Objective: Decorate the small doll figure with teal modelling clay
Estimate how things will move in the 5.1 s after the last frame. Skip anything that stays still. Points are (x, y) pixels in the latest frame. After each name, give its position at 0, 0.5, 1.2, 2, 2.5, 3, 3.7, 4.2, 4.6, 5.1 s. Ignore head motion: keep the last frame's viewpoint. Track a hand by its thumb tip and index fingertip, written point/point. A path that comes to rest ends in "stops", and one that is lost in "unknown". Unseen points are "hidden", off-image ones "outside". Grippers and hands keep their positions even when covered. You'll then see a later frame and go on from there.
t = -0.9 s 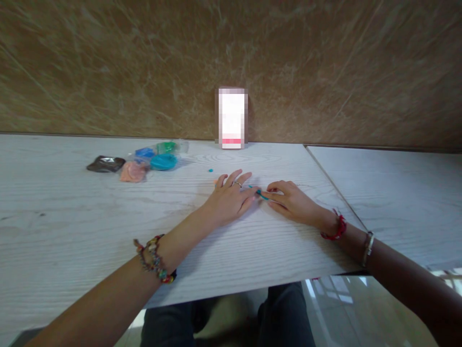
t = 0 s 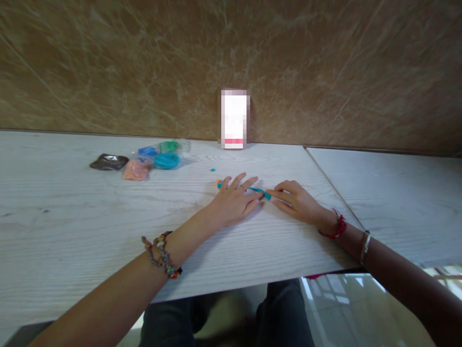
left hand: (259, 201)/(262, 197) (259, 202)/(264, 197) (261, 202)/(265, 193) (237, 175)/(238, 180) (255, 198)/(261, 197) (253, 197)/(259, 194) (244, 188)/(249, 183) (223, 176)/(230, 172) stops
right hand: (274, 202)/(266, 199) (273, 203)/(267, 199) (274, 206)/(266, 199) (277, 204)/(267, 200) (278, 206)/(269, 204) (279, 205)/(269, 199) (281, 201)/(270, 196) (258, 187)/(257, 189) (263, 194)/(259, 194) (262, 193)/(259, 193)

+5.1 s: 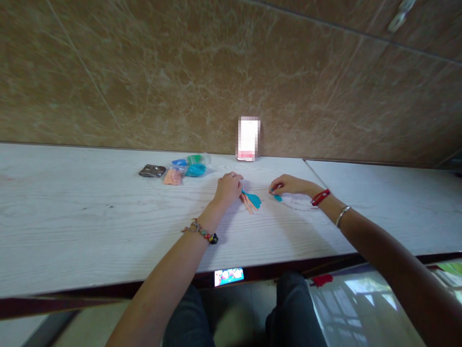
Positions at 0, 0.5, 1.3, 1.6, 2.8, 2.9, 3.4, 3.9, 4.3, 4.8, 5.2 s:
teal clay strip: (276, 197) (267, 196) (251, 200) (251, 200) (250, 199) (250, 199) (251, 201) (251, 200) (250, 199) (251, 201) hidden
left hand: (238, 182)/(243, 180) (237, 180)/(242, 178) (241, 193)/(243, 192) (242, 193)/(244, 193) (242, 193)/(244, 194) (243, 193)/(244, 194) (238, 192)/(248, 195) (238, 190)/(246, 194) (235, 190)/(245, 194) (234, 188)/(244, 192) (237, 192)/(251, 197)
right hand: (273, 195)/(269, 195) (262, 194)/(264, 190) (246, 197)/(245, 196) (246, 196)/(245, 195) (253, 202)/(248, 206) (253, 203)/(248, 207) (254, 199)/(247, 204) (256, 203)/(249, 207) (257, 206)/(251, 214) (258, 201)/(250, 206) (259, 194)/(252, 199)

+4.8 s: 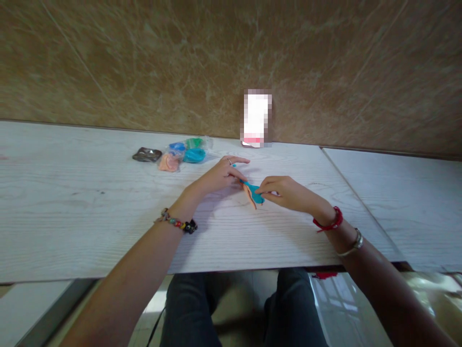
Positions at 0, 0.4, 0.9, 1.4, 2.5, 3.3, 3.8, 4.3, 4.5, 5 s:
left hand: (236, 178)/(247, 183) (239, 183)/(255, 189) (240, 181)/(253, 188) (236, 180)/(247, 182) (224, 170)/(234, 168) (232, 174)/(241, 172) (226, 169)/(234, 168) (215, 157)/(220, 158) (218, 161)/(222, 161) (223, 169)/(225, 173)
right hand: (262, 195)/(253, 200) (265, 186)/(256, 191) (267, 182)/(259, 185) (259, 198)/(253, 203) (251, 191)/(243, 186) (261, 178)/(253, 176) (264, 175)/(259, 176) (238, 167)/(232, 163) (237, 167)/(234, 169) (271, 174)/(266, 177)

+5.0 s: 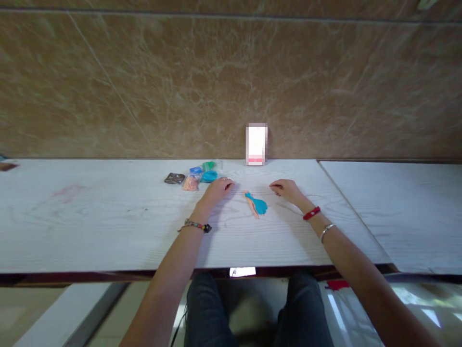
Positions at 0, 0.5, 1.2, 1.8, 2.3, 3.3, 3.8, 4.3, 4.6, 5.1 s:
bag of teal clay: (209, 176) (209, 176) (209, 176) (215, 176) (220, 177) (238, 179) (239, 181) (237, 182) (237, 181) (239, 185)
left hand: (232, 185)/(234, 189) (233, 186)/(234, 189) (235, 187)/(237, 188) (222, 175)/(225, 173) (223, 181)/(221, 171) (241, 184)/(239, 173) (243, 184)/(241, 174) (242, 185)/(241, 175) (243, 185)/(241, 174) (243, 187)/(243, 179)
right hand: (273, 188)/(269, 190) (268, 191)/(262, 191) (270, 191)/(266, 193) (269, 192)/(267, 193) (251, 180)/(247, 182) (245, 176)/(244, 176) (244, 178)/(250, 184) (243, 183)/(250, 185) (242, 181)/(248, 185) (242, 187)/(250, 193)

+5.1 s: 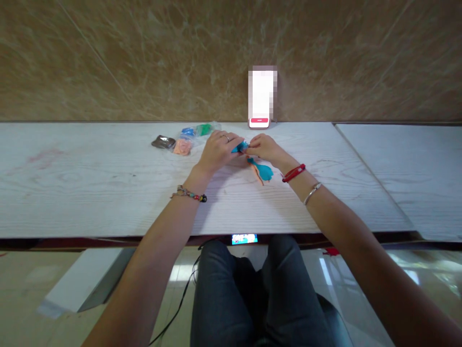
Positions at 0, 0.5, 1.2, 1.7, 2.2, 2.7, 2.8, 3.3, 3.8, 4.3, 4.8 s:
bag of teal clay: (239, 147) (238, 144) (231, 142) (235, 146) (235, 146) (231, 141) (229, 140) (227, 140) (234, 144) (234, 146) (229, 142)
small teal clay lump: hidden hidden (258, 131) (249, 136) (260, 132) (258, 144) (256, 139) (266, 135) stops
left hand: (244, 151)/(244, 142) (245, 148)/(243, 137) (238, 147)/(235, 136) (241, 151)/(241, 140) (241, 151)/(241, 140) (237, 147)/(235, 134) (233, 147)/(230, 135) (231, 146)/(228, 135) (239, 148)/(238, 137) (240, 151)/(239, 140) (233, 148)/(230, 137)
right hand: (243, 151)/(252, 157) (248, 145)/(260, 148) (260, 130)/(261, 133) (248, 140)/(247, 142) (252, 134)/(252, 134) (253, 150)/(252, 153) (252, 142)/(252, 146) (260, 135)/(256, 136) (249, 147)/(242, 143) (247, 149)/(238, 145) (263, 132)/(260, 134)

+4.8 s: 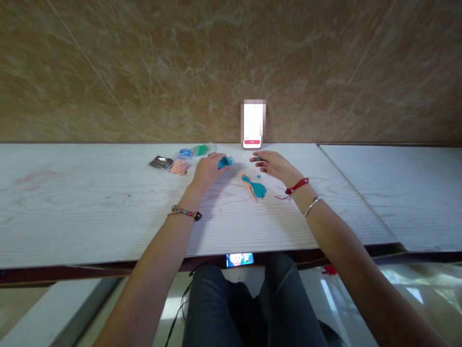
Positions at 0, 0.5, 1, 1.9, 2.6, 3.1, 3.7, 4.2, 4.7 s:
small teal clay lump: (259, 158) hidden hidden hidden (279, 161) (281, 158) (262, 171) (264, 170) (258, 168)
left hand: (229, 167)/(226, 157) (226, 169)/(226, 160) (226, 169)/(226, 160) (226, 168)/(226, 159) (226, 168)/(225, 158) (226, 168)/(225, 157) (228, 167)/(227, 153) (233, 163)/(234, 156) (255, 169)/(255, 170)
right hand: (256, 153)/(253, 155) (262, 169)/(260, 171) (262, 176)/(260, 178) (275, 160)/(277, 154) (279, 157)/(276, 158) (278, 158)/(278, 156) (260, 173)/(256, 176) (262, 174)/(260, 167) (259, 171)/(256, 167)

